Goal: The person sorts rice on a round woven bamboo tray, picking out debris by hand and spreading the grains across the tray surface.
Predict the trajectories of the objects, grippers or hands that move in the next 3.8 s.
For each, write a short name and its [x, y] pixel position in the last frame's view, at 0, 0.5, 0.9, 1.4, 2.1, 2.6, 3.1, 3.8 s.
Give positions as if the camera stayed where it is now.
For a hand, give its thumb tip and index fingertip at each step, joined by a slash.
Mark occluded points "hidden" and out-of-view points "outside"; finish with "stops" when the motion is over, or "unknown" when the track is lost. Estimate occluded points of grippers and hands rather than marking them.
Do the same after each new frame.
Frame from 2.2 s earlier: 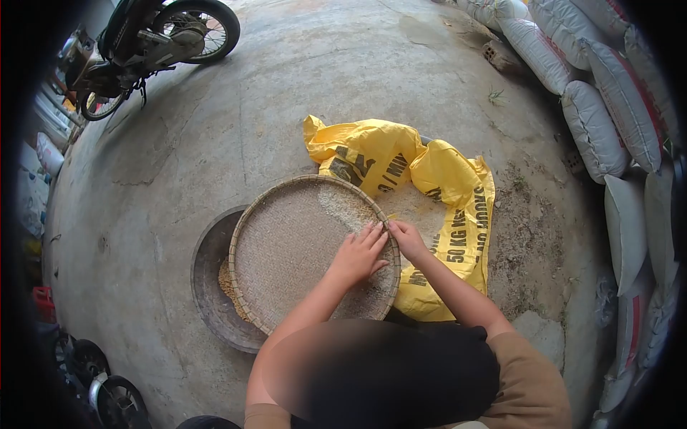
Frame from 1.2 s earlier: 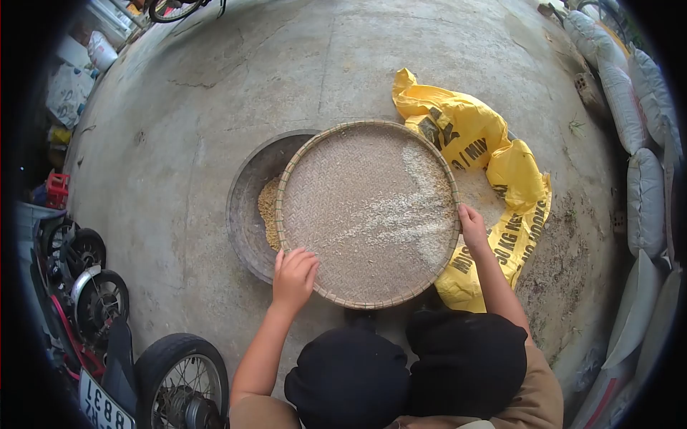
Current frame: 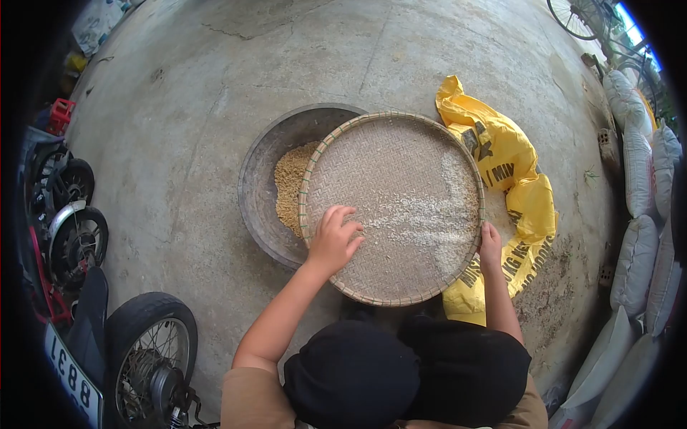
left hand: [359, 238]/[356, 230] [363, 233]/[360, 229] [345, 229]/[344, 223] [347, 228]/[344, 219] [361, 233]/[359, 228] [349, 223]/[350, 220] [342, 222]/[341, 217] [363, 223]/[361, 219]

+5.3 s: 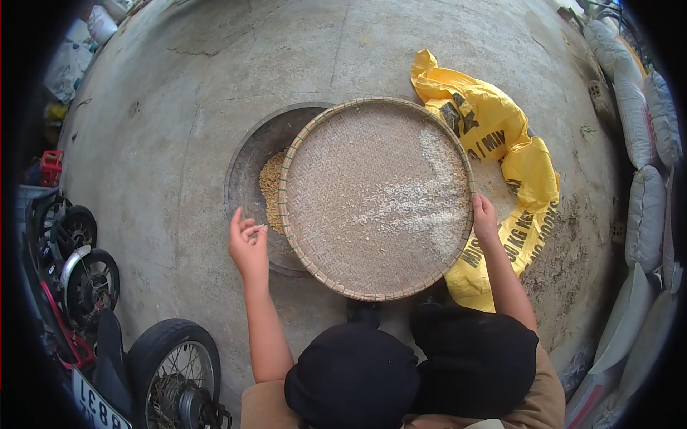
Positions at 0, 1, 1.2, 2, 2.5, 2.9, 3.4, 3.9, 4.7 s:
left hand: [265, 227]/[247, 209] [362, 241]/[358, 236] [356, 239]/[351, 234] [366, 225]/[364, 220] [360, 229]/[359, 224] [319, 223]/[316, 218] [304, 231]/[286, 216] [306, 235]/[292, 224] [311, 238]/[290, 226]
right hand: [474, 196]/[468, 197] [475, 195]/[467, 198] [474, 196]/[467, 198] [473, 196]/[467, 197] [474, 196]/[467, 198] [474, 196]/[467, 197] [399, 244]/[403, 231] [384, 251]/[390, 246] [396, 251]/[397, 245]

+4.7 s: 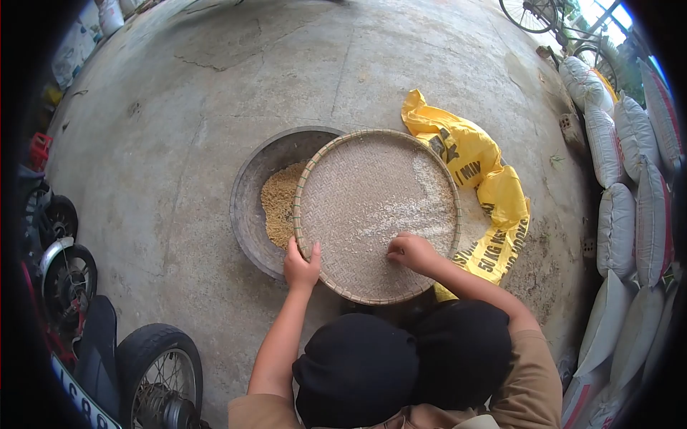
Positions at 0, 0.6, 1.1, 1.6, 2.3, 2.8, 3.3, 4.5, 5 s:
right hand: [392, 258]/[393, 254] [361, 185]/[359, 181] [386, 211]/[386, 204] [354, 184]/[351, 185] [352, 165]/[354, 162] [342, 133]/[343, 134] [387, 153]/[392, 150] [433, 212]/[433, 200] [435, 243]/[440, 234]

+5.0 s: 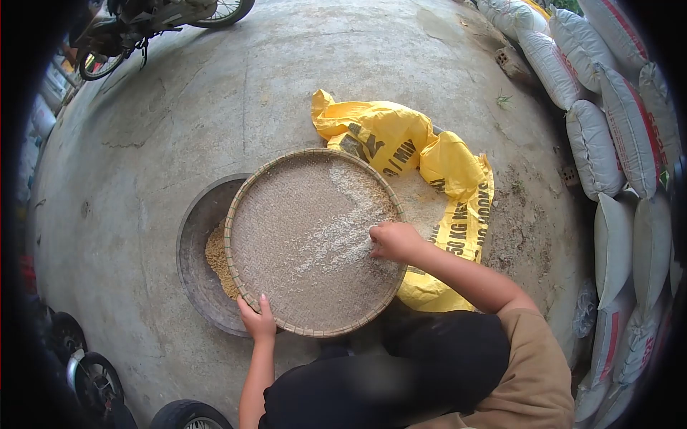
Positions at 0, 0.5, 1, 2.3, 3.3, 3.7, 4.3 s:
right hand: [377, 255]/[380, 243] [392, 217]/[393, 214] [380, 251]/[381, 240] [378, 252]/[376, 248] [332, 277]/[326, 269] [358, 222]/[358, 217] [356, 217]/[356, 210]

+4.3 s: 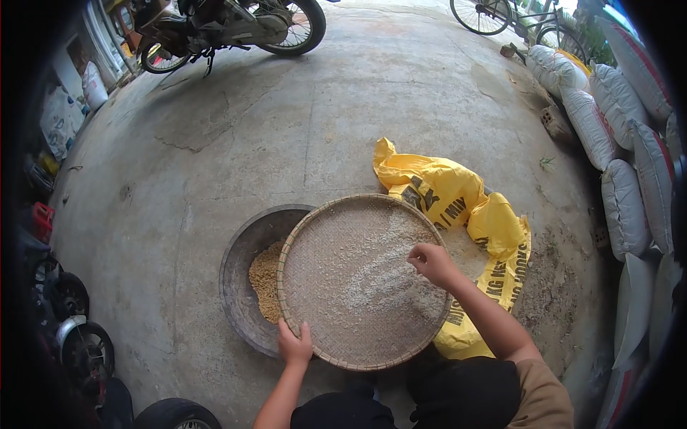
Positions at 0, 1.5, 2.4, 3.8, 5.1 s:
right hand: [411, 264]/[411, 258] [316, 257]/[314, 254] [395, 246]/[394, 241] [377, 261]/[376, 259] [338, 277]/[336, 271]

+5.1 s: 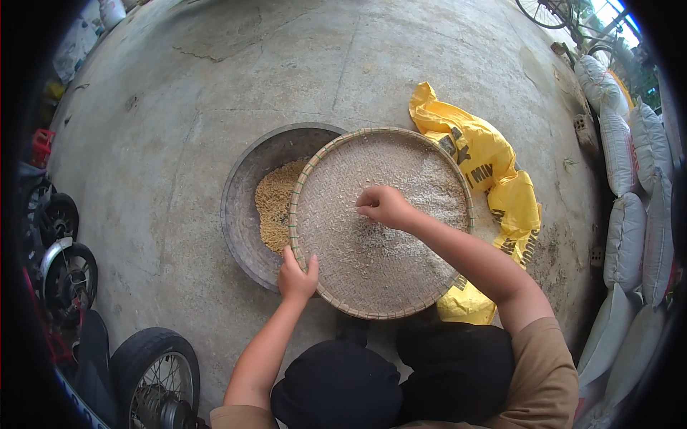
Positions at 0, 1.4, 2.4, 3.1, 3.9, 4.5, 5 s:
left hand: [315, 257]/[291, 245] [315, 260]/[294, 248] [315, 258]/[294, 249] [315, 260]/[294, 248] [323, 224]/[323, 215] [298, 199]/[297, 192] [352, 200]/[348, 198]
right hand: [360, 211]/[359, 205] [319, 214]/[312, 205] [346, 216]/[346, 211] [299, 214]/[300, 210] [458, 200]/[461, 198] stops

